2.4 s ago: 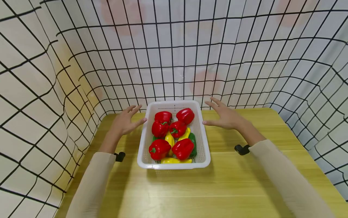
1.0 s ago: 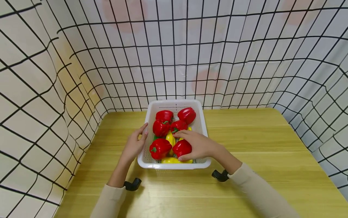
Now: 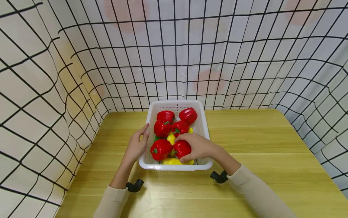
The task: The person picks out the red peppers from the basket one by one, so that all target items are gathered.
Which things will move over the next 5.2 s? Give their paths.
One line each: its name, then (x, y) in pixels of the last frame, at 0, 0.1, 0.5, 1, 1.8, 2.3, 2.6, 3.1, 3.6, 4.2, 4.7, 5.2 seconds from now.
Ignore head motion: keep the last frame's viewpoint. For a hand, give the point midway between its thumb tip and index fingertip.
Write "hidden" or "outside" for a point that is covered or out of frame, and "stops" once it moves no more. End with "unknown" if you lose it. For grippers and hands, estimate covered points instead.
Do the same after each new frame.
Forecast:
red bell pepper: (182, 148) (182, 148) (181, 148) (181, 146) (194, 128) (214, 116) (220, 116) (223, 119) stops
right hand: (180, 152) (179, 151) (179, 149) (179, 146) (197, 128) (218, 116) (224, 115) (227, 117) (227, 118) (229, 118) (228, 112) (212, 111)

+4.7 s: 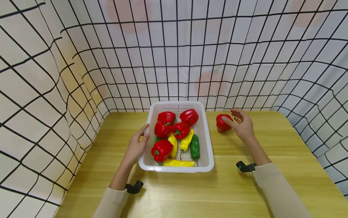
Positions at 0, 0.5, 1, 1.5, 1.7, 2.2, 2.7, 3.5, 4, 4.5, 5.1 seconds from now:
red bell pepper: (181, 130) (181, 130) (181, 130) (181, 130) (181, 130) (181, 130) (181, 131) (182, 129) (183, 124) (188, 120) (207, 116)
right hand: (229, 114) (213, 113) (197, 114) (183, 121) (182, 123) (179, 130) (180, 131) (181, 130) (182, 123) (189, 119) (210, 113)

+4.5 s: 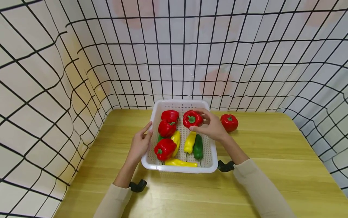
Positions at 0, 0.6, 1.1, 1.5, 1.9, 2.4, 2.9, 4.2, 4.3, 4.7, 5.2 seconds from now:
red bell pepper: (192, 120) (212, 116) (231, 114) (245, 115) (250, 119) (249, 123) (246, 125) stops
right hand: (194, 119) (215, 113) (235, 111) (248, 111) (254, 116) (252, 118) (250, 120) (240, 102) (235, 101) (215, 98) (194, 97)

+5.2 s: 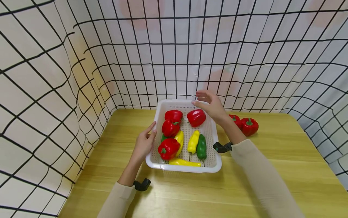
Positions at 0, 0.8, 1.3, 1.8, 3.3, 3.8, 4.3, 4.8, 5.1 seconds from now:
red bell pepper: (196, 117) (193, 117) (191, 121) (190, 122) (197, 117) (211, 117) (228, 120) (237, 128) (237, 132)
right hand: (197, 97) (190, 112) (190, 119) (189, 119) (198, 113) (213, 114) (230, 116) (239, 124) (241, 128)

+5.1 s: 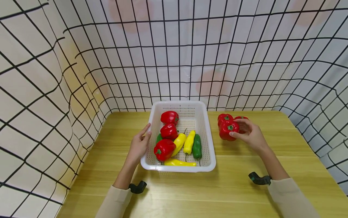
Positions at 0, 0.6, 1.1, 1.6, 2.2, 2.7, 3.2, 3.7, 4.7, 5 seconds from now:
red bell pepper: (229, 131) (229, 135) (229, 136) (228, 136) (226, 138) stops
right hand: (234, 126) (233, 132) (234, 133) (235, 132) (236, 120) (220, 111) (202, 105) (186, 111) (165, 135) (165, 141)

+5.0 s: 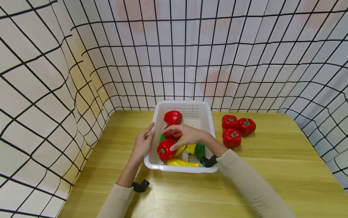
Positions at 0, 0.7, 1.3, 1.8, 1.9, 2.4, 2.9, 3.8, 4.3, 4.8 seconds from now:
red bell pepper: (167, 150) (169, 147) (173, 134) (185, 126) (190, 125) (214, 123) (236, 126) (252, 136) (251, 139) (251, 139)
right hand: (169, 141) (170, 145) (175, 133) (187, 125) (192, 124) (218, 123) (239, 124) (256, 134) (256, 137) (256, 137)

